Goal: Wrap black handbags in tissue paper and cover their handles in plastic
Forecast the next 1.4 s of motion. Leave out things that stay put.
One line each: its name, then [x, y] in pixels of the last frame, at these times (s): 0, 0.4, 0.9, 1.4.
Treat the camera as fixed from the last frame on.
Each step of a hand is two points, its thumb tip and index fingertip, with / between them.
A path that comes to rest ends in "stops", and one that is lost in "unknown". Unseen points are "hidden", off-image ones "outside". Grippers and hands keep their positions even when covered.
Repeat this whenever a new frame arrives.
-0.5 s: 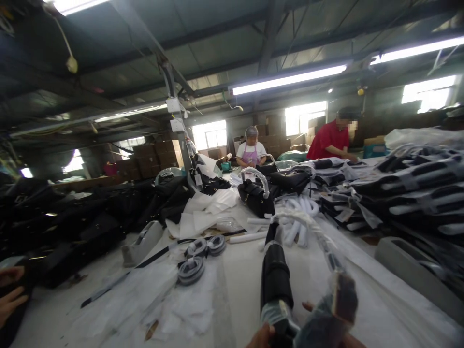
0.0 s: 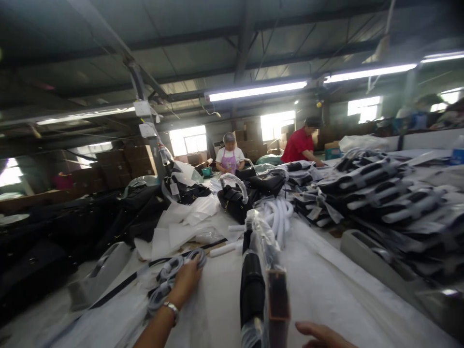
black handbag with plastic-wrapped handle: [257, 288] [257, 288] [257, 288] [260, 278]
coiled strap in plastic: [195, 258] [208, 222] [304, 210] [283, 278]
left hand: [205, 261]/[203, 255] [201, 211]/[200, 207] [267, 182]/[262, 176] [281, 230]/[269, 235]

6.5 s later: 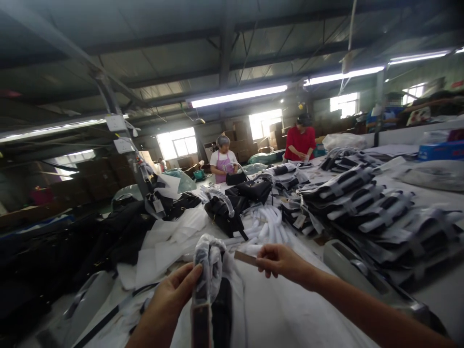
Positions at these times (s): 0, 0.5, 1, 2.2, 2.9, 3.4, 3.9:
black handbag with plastic-wrapped handle: [215, 304] [223, 308] [222, 320] [210, 336] [213, 330] [217, 339] [216, 340]
coiled strap in plastic: [211, 274] [221, 267] [219, 271] [211, 280] [214, 283] [213, 274] [214, 274]
small paper strip: [246, 258] [225, 271] hidden [189, 282] [190, 284] [208, 280] [208, 283]
left hand: [206, 268]/[212, 263] [215, 266]/[223, 265] [215, 267]/[220, 269] [207, 281]/[209, 273] [206, 283]/[208, 275] [210, 287]/[209, 274] [205, 286]/[204, 278]
right hand: [253, 260]/[258, 265] [220, 276]/[222, 280] [218, 265]/[211, 278] [208, 274]/[208, 279] [215, 280]/[210, 275] [211, 275]/[212, 274] [209, 282]/[214, 276]

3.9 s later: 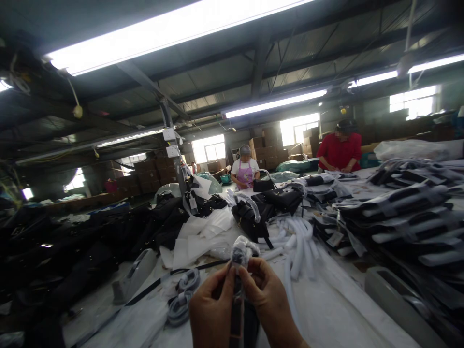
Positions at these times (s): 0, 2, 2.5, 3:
black handbag with plastic-wrapped handle: [244, 314] hidden hidden [257, 292]
coiled strap in plastic: [243, 263] hidden hidden [250, 269]
right hand: [240, 267]/[242, 266] outside outside [377, 326]/[384, 343]

